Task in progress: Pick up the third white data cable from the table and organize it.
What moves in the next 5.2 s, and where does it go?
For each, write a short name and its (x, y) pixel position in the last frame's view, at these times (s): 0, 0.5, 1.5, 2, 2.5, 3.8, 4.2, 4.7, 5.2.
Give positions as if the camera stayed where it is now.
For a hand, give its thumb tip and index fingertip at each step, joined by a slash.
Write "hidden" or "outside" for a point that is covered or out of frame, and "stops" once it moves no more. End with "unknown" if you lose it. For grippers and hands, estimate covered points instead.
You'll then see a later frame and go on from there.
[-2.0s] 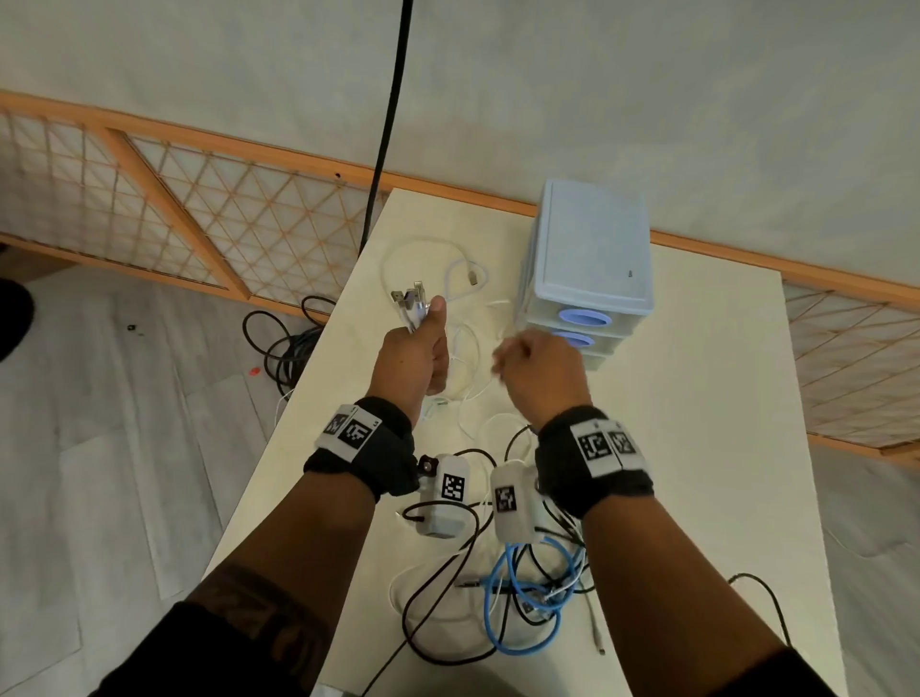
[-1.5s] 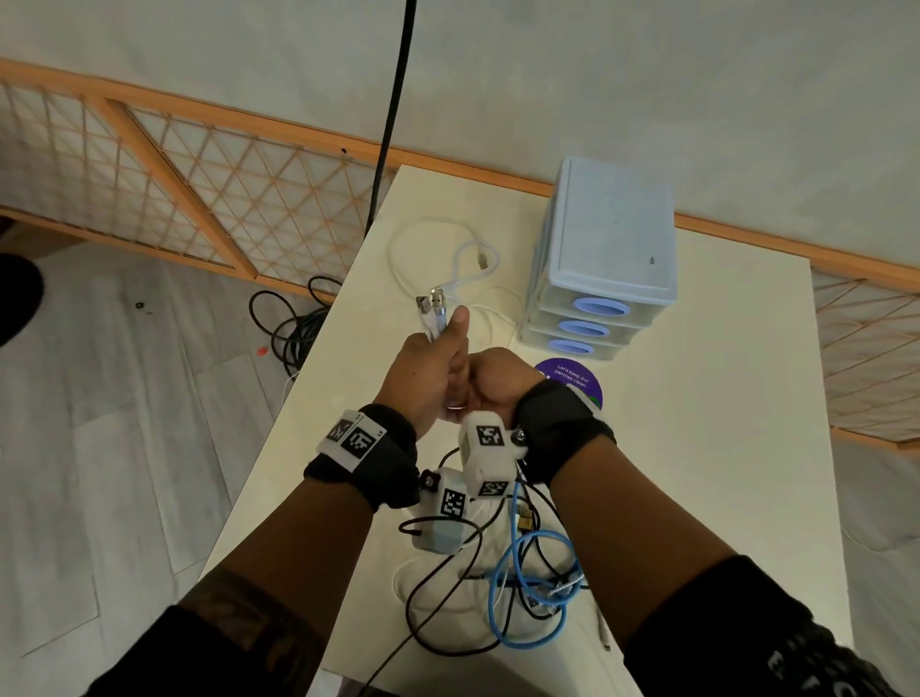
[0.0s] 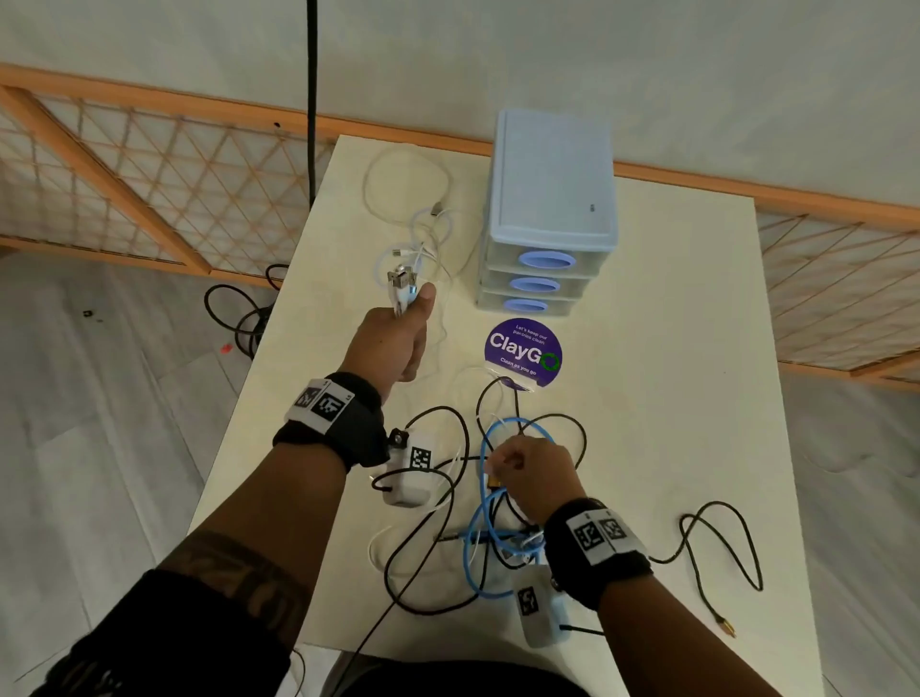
bundle of white data cables: (404, 290) (399, 308) (423, 315) (419, 301) (418, 291) (419, 284) (428, 309) (429, 315) (422, 314)
white data cable: (424, 529) (459, 515) (468, 413) (450, 379) (442, 373) (456, 357) (464, 373) (464, 380) (463, 372)
left hand: (428, 289)/(403, 343) (423, 304)/(399, 357) (458, 309)/(460, 364) (444, 303)/(453, 350) (438, 290)/(446, 344) (448, 285)/(461, 302) (476, 337)/(445, 357) (479, 335)/(453, 359) (467, 323)/(457, 347)
right hand: (493, 462)/(493, 468) (479, 481)/(489, 475) (475, 355)/(471, 356) (461, 380)/(458, 371) (455, 368)/(445, 402) (471, 354)/(454, 380) (479, 352)/(459, 378) (481, 361)/(461, 387) (481, 363)/(460, 383)

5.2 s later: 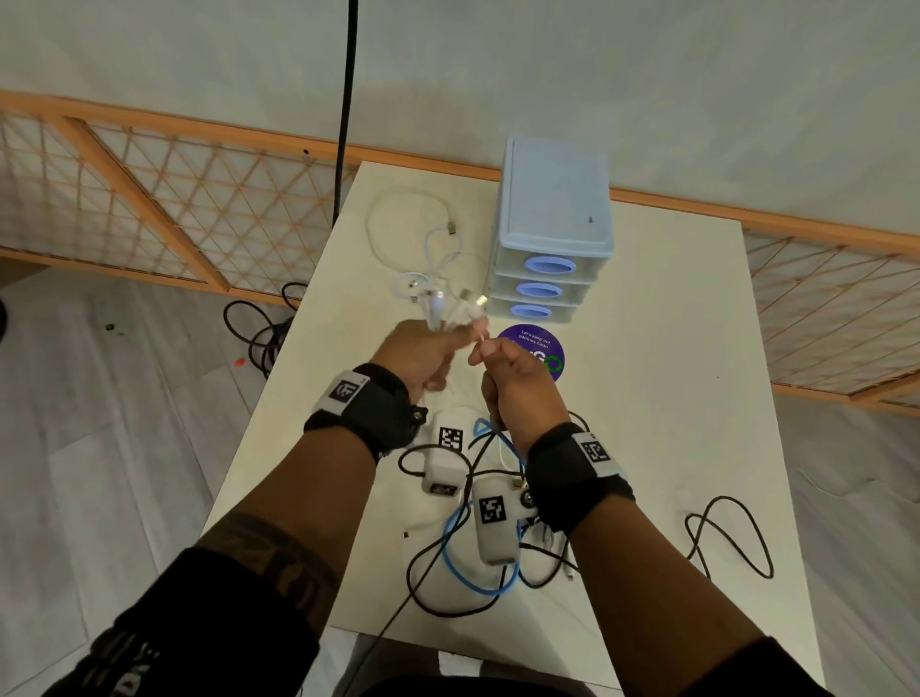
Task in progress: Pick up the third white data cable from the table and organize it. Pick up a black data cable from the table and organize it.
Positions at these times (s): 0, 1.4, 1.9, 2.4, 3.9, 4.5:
bundle of white data cables: (438, 308) (446, 288) (406, 271) (394, 273) (410, 292) (426, 280)
white data cable: (479, 342) (486, 337) (477, 326) (443, 312) (358, 309) (360, 305)
black data cable with green plugs: (572, 421) (572, 421) (572, 421) (572, 421) (529, 423) (507, 396)
left hand: (479, 315)/(469, 340) (488, 306)/(470, 330) (438, 272)/(420, 304) (422, 276)/(403, 314) (436, 274)/(421, 335) (451, 265)/(437, 323)
right hand: (491, 349)/(472, 368) (497, 340)/(483, 365) (501, 360)/(491, 374) (473, 316)/(462, 312) (545, 463)/(549, 455) (527, 354)/(534, 350)

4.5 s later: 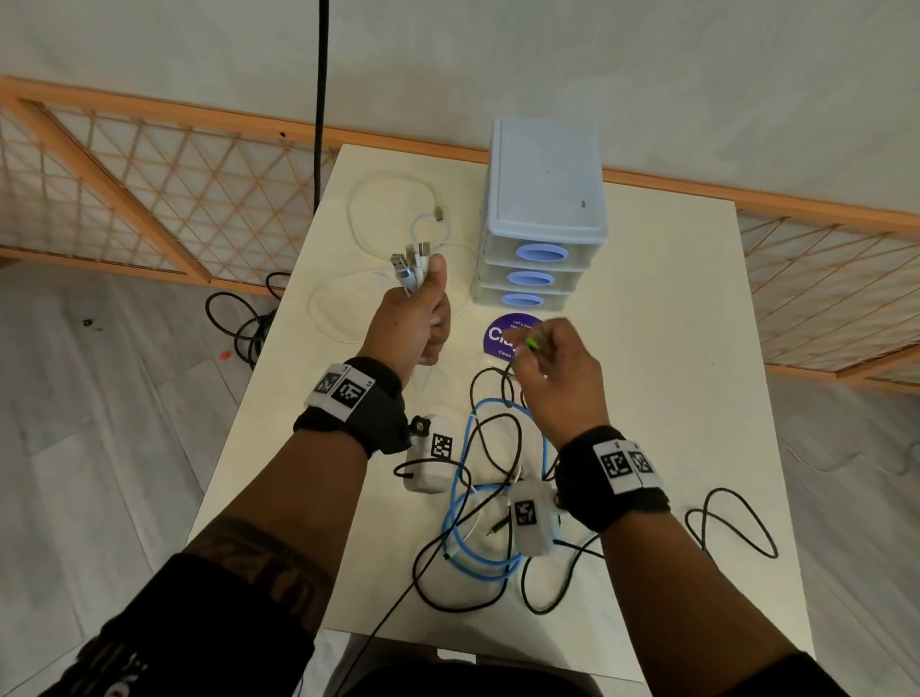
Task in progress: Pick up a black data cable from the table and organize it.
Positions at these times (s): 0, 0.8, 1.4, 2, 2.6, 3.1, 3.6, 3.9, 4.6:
bundle of white data cables: (411, 273) (449, 297) (417, 259) (464, 306) (462, 296) (442, 299) (439, 293) (394, 269) (461, 307)
white data cable: (342, 302) (347, 307) (345, 306) (348, 312) (348, 320) (347, 318) (347, 317) (328, 319) (346, 320)
black data cable with green plugs: (499, 407) (483, 416) (493, 392) (520, 416) (487, 387) (484, 361) (490, 358) (464, 345) (470, 390)
left hand: (438, 257)/(424, 319) (500, 306)/(484, 337) (443, 249)/(439, 300) (499, 318)/(470, 374) (495, 308)/(476, 336) (483, 312)/(477, 341) (486, 302)/(469, 338) (440, 266)/(435, 292) (504, 341)/(470, 362)
right hand: (519, 347)/(527, 344) (482, 327)/(493, 314) (477, 348)/(487, 396) (506, 335)/(489, 353) (491, 330)/(473, 348) (490, 346)/(477, 375) (485, 347)/(474, 379) (483, 356)/(476, 390) (488, 350)/(470, 377)

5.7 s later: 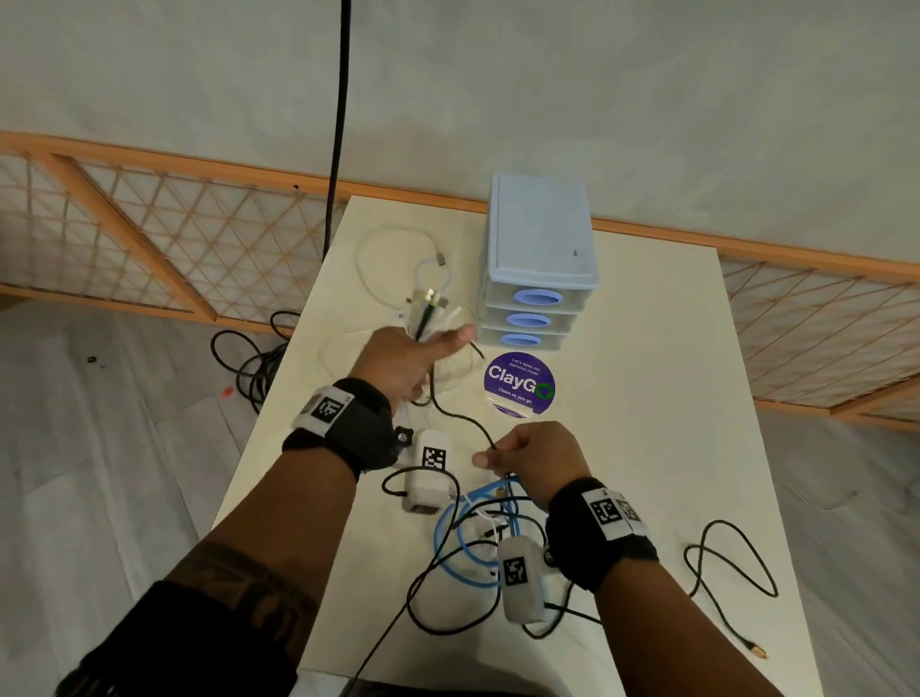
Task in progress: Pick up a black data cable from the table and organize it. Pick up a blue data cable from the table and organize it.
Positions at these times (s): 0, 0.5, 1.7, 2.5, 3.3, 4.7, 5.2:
bundle of white data cables: (427, 318) (439, 332) (458, 344) (392, 313) (381, 316) (405, 342) (410, 344)
black data cable with green plugs: (463, 417) (462, 410) (476, 391) (444, 335) (420, 297) (455, 293) (458, 295)
blue data cable: (476, 530) (476, 530) (476, 530) (476, 530) (476, 530) (471, 504) (468, 507)
left hand: (471, 327)/(436, 354) (480, 343)/(453, 372) (491, 365)/(464, 383) (429, 309)/(389, 347) (411, 299)/(390, 355) (425, 335)/(413, 385) (431, 337)/(416, 384)
right hand: (472, 458)/(496, 465) (496, 409)/(481, 430) (476, 419)/(465, 431) (446, 323)/(451, 314) (419, 355)/(395, 373) (458, 483)/(450, 476) (443, 485)/(447, 476)

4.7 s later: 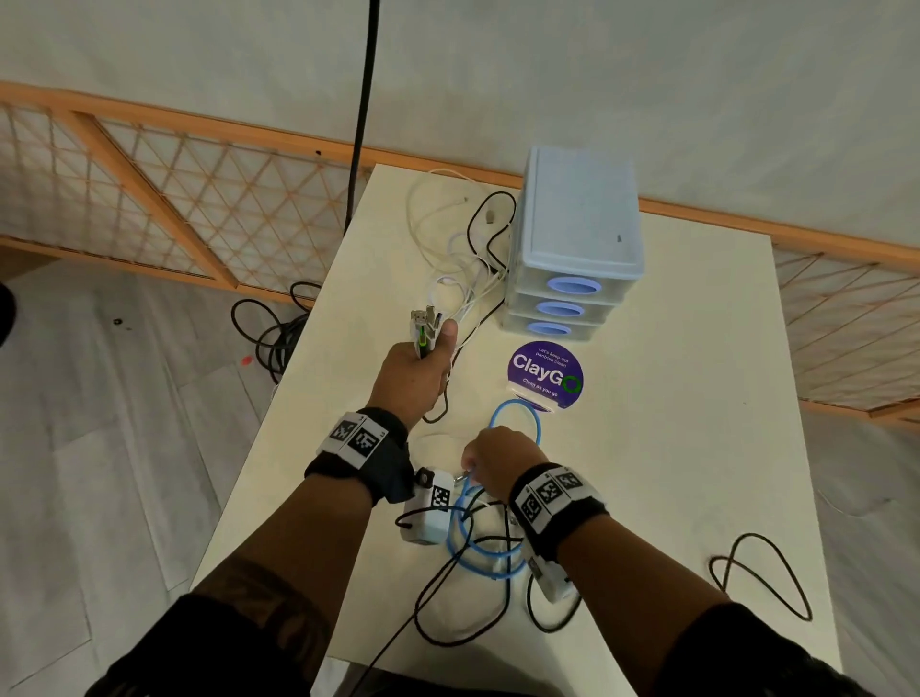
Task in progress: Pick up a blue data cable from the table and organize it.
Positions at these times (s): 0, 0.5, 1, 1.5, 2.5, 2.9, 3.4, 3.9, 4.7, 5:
bundle of white data cables: (428, 329) (434, 332) (428, 318) (474, 334) (416, 286) (474, 332) (460, 322) (458, 334) (449, 342) (431, 331)
black data cable with green plugs: (484, 279) (489, 281) (492, 272) (498, 258) (501, 273) (496, 264) (497, 272) (501, 281) (500, 287) (502, 290)
blue data cable: (489, 500) (486, 503) (516, 470) (495, 468) (496, 469) (479, 467) (487, 465) (489, 458) (494, 417) (484, 391)
left hand: (450, 323)/(435, 376) (456, 325)/(438, 375) (452, 310)/(432, 359) (515, 344)/(511, 378) (451, 278)/(447, 325) (506, 339)/(491, 386) (500, 336)/(479, 351) (488, 353)/(480, 374) (489, 373)/(467, 385) (472, 342)/(458, 369)
right hand: (477, 477)/(468, 468) (461, 477)/(465, 467) (546, 349)/(538, 358) (499, 364)/(510, 366) (503, 374)/(505, 416) (526, 361)/(511, 383) (507, 372)/(486, 393) (497, 383)/(477, 408) stops

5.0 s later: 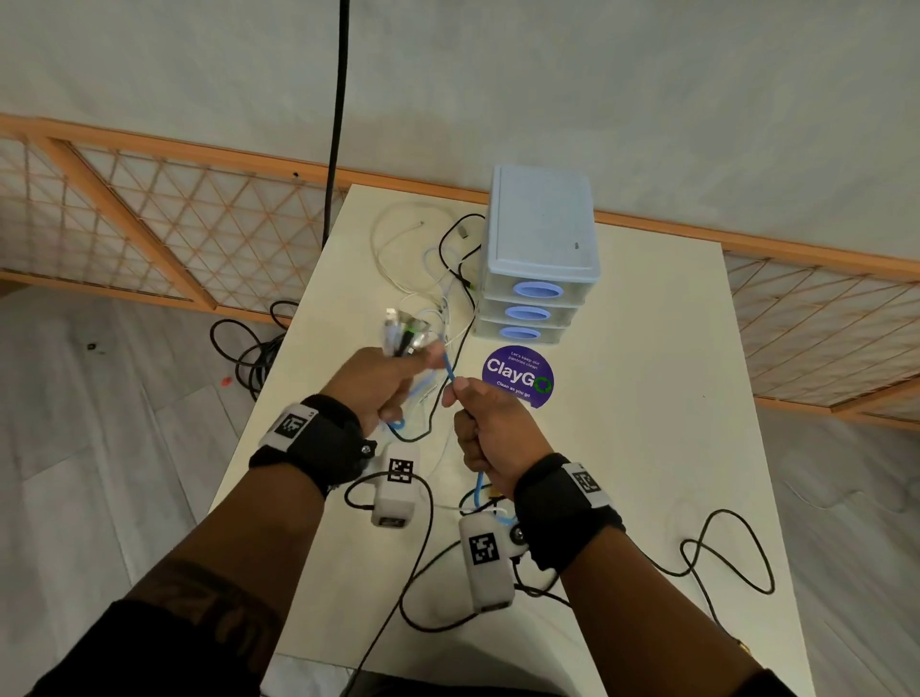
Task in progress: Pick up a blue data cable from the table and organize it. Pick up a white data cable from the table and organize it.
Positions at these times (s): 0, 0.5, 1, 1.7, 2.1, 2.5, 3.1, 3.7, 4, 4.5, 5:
bundle of white data cables: (404, 335) (428, 337) (429, 333) (353, 295) (330, 284) (332, 305) (357, 352) (354, 398) (342, 390) (372, 369) (406, 354)
black data cable with green plugs: (469, 295) (469, 291) (467, 289) (470, 295) (468, 295) (449, 316) (456, 291) (404, 337) (398, 326) (455, 295) (469, 285)
blue data cable: (453, 385) (452, 394) (449, 383) (426, 352) (422, 345) (417, 325) (410, 322) (396, 314) (394, 311) (408, 291) (425, 288)
left hand: (442, 343)/(431, 371) (462, 352)/(445, 376) (467, 355)/(450, 377) (385, 284)/(398, 300) (359, 275)/(381, 306) (363, 292)/(378, 344) (389, 339)/(392, 387) (384, 390)/(359, 453) (372, 380)/(341, 439) (407, 363)/(380, 416) (435, 355)/(400, 391)
right hand: (463, 378)/(450, 404) (468, 376)/(455, 403) (463, 374)/(452, 403) (477, 387)/(471, 422) (481, 400)/(465, 412) (452, 279)/(477, 240) (414, 353)/(408, 349) (418, 254)/(417, 251) (406, 223)/(387, 214) (461, 295)/(444, 293) (494, 400)/(499, 412)

